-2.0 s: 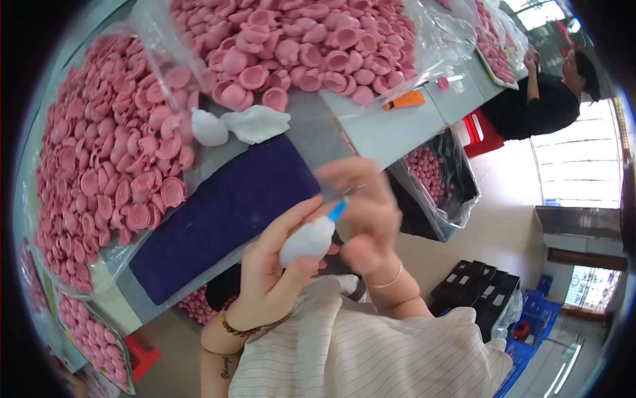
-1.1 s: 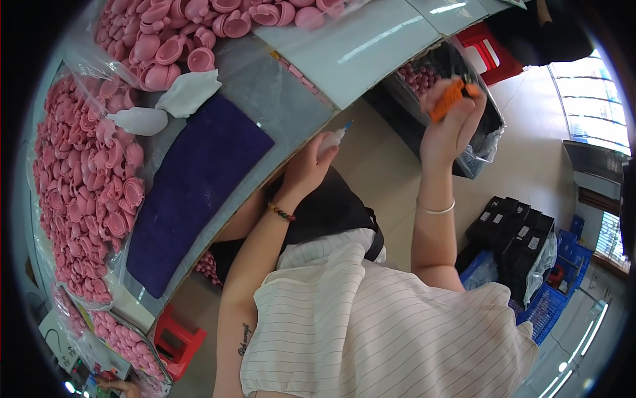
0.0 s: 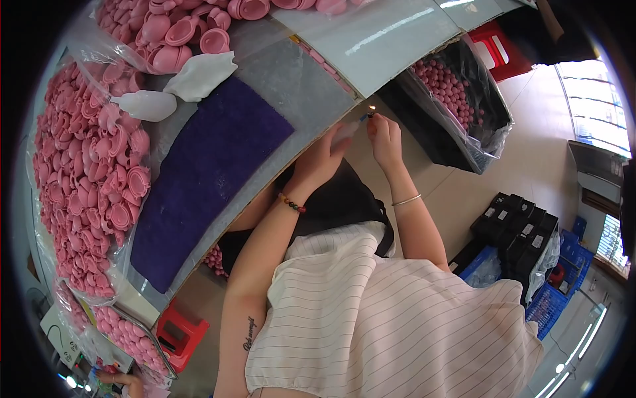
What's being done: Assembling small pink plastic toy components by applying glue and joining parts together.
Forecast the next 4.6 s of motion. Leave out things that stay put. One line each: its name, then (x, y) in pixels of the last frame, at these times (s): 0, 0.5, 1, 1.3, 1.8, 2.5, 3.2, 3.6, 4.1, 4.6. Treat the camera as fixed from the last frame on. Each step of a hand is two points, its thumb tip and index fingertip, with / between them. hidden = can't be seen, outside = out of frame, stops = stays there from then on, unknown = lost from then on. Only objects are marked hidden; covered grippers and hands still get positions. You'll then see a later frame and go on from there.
orange lighter: (373, 125) (373, 125) (373, 124) (373, 124) (372, 125) (373, 125) (378, 123) (379, 124) (377, 125) (387, 42)
right hand: (378, 116)/(373, 132) (379, 116)/(374, 132) (379, 115)/(374, 131) (378, 116)/(373, 129) (379, 116)/(374, 132) (378, 117)/(371, 129) (382, 116)/(376, 130) (383, 115)/(378, 130) (381, 116)/(376, 131) (371, 49)/(376, 27)

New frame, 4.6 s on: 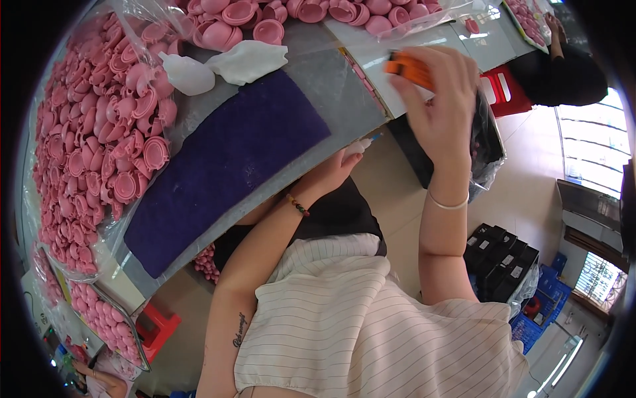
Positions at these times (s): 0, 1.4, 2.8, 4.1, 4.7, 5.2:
white glue bottle with blue nozzle: (358, 147) (363, 152) (330, 63) (358, 108) (302, 189) (313, 183)
orange lighter: (411, 70) (396, 52) stops
pink rimmed half shell: hidden hidden hidden (206, 205) (209, 216) (211, 218)
left hand: (358, 154)/(355, 140) (360, 160)/(356, 140) (135, 196)/(118, 192) (202, 233)/(193, 172) (217, 251)/(190, 185) (219, 252)/(189, 189)
right hand: (408, 76)/(416, 58) (370, 162)/(361, 154) (316, 54)/(322, 41) (399, 89)/(318, 64) (357, 189)/(263, 148) (369, 191)/(266, 136)

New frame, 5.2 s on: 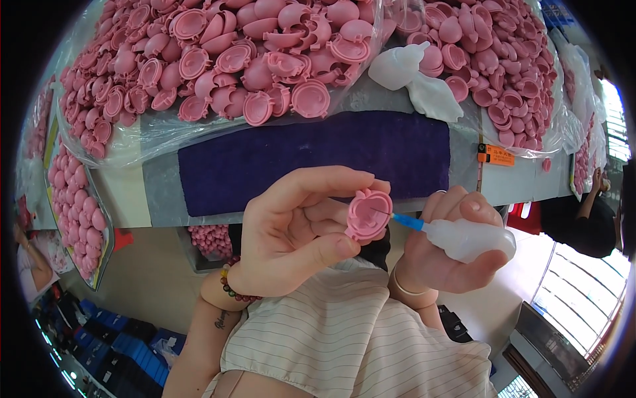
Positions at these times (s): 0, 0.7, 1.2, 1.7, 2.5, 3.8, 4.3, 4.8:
white glue bottle with blue nozzle: (467, 240) (471, 242) (458, 244) (522, 217) (533, 190) (530, 179) stops
pink rimmed half shell: (370, 214) (369, 213) (362, 213) (360, 232) (347, 221) (366, 222) (368, 228) (352, 209)
pink domed half shell: hidden hidden hidden hidden hidden (405, 234) (384, 230) (366, 221)
left hand: (353, 246)/(360, 172) (354, 246)/(356, 175) (356, 238)/(354, 186) (339, 257)/(357, 188) (345, 267)/(333, 183) (356, 255)/(358, 186) (367, 261)/(368, 199) (369, 260)/(367, 187)
right hand: (507, 266)/(468, 194) (506, 275)/(473, 199) (492, 295)/(446, 210) (535, 237)/(538, 198) (529, 165)/(548, 173) (380, 227)/(418, 216) (373, 247)/(407, 222) (448, 237)/(462, 237)

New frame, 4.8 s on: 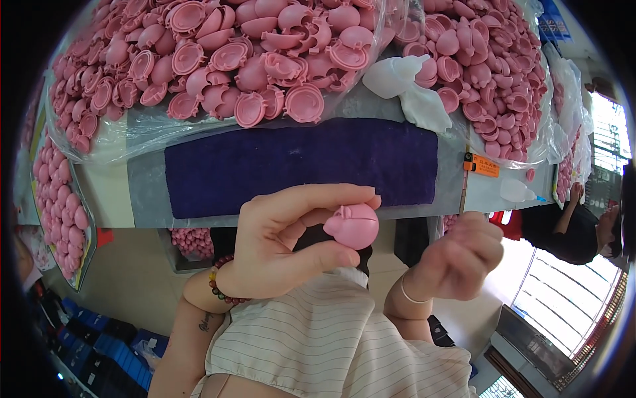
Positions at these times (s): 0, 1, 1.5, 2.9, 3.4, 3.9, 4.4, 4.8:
white glue bottle with blue nozzle: (517, 191) (471, 192) (452, 186) (449, 237) (426, 235) (463, 272) (435, 292) (437, 286)
pink rimmed half shell: (343, 216) (323, 248) (295, 255) hidden hidden hidden hidden hidden
pink domed half shell: (356, 228) (327, 259) (301, 265) hidden hidden hidden hidden hidden
pink rimmed half shell: hidden hidden hidden (232, 159) (346, 221) (339, 237) stops
left hand: (358, 266)/(358, 195) (326, 303)/(332, 217) (317, 295)/(303, 235) (215, 173)/(223, 155) (329, 244)/(344, 185) (327, 274)/(335, 205) (325, 272)/(332, 201) (328, 277)/(335, 205)
right hand: (434, 244)/(448, 244) (490, 205)/(471, 160) (471, 191)/(442, 153) (469, 253)/(442, 202) (445, 257)/(398, 186) (476, 320)/(473, 246) (442, 354)/(421, 250) (440, 354)/(430, 240)

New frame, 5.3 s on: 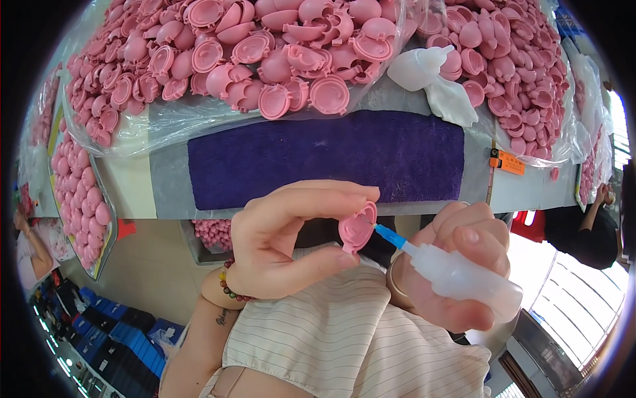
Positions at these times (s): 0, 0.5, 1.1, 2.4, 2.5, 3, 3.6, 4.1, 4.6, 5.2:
white glue bottle with blue nozzle: (465, 280) (544, 191) (540, 200) (539, 187) (539, 187) (539, 187) (539, 187) (538, 200) (484, 191) (477, 210)
pink rimmed half shell: (358, 227) (348, 238) (343, 282) (374, 229) (376, 227) (375, 227) (334, 225) (307, 214) (96, 181) hidden
pink domed half shell: hidden hidden hidden (436, 213) (405, 238) (390, 228) (346, 237) (311, 226) (100, 184) hidden
left hand: (349, 264)/(357, 202) (316, 269)/(358, 196) (311, 286)/(348, 269) (362, 262)/(370, 189) (366, 258)/(373, 191) (371, 259)/(377, 200) (348, 278)/(354, 200) (269, 285)/(337, 185) (102, 184)/(94, 166) (76, 183)/(64, 158)
right hand: (472, 351)/(464, 228) (552, 200)/(564, 192) (538, 173)/(554, 172) (416, 221)/(437, 181) (396, 243)/(413, 205) (379, 257)/(399, 208) (550, 205)/(564, 214) (546, 191)/(542, 173) (481, 199)/(478, 152) (476, 220)/(470, 168)

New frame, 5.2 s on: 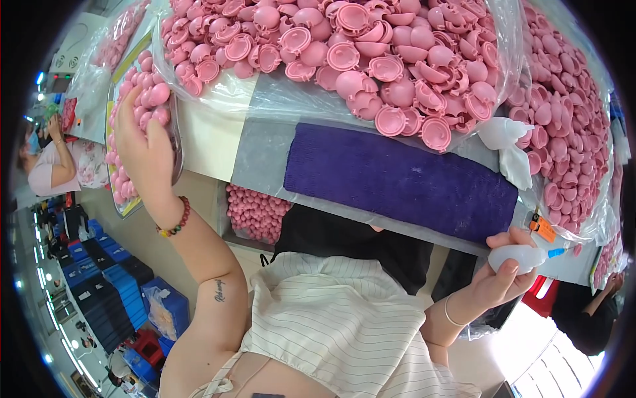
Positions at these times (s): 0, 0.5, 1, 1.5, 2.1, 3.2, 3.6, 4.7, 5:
white glue bottle with blue nozzle: (517, 259) (519, 271) (524, 277) (532, 283) (501, 298) (512, 285) (556, 262) (577, 255) (577, 255)
pink rimmed half shell: (243, 68) (247, 67) (232, 77) (436, 234) (438, 237) (432, 238) (429, 246) (425, 264) (423, 263)
pink domed half shell: hidden hidden hidden hidden hidden hidden hidden (562, 210) (517, 217)
left hand: (153, 112)/(148, 82) (260, 77)/(246, 66) (234, 75)/(231, 56) (409, 243)/(444, 224) (417, 257)/(440, 204) (417, 261)/(435, 218) (405, 246)/(443, 205) (384, 285)/(422, 231) (385, 290)/(417, 233)
right hand: (514, 265)/(517, 226) (517, 277)/(521, 239) (523, 288)/(529, 243) (519, 327)/(533, 270) (476, 366)/(486, 270) (489, 356)/(503, 260) (565, 274)/(575, 264) (559, 211)/(571, 212) (512, 230)/(531, 203)

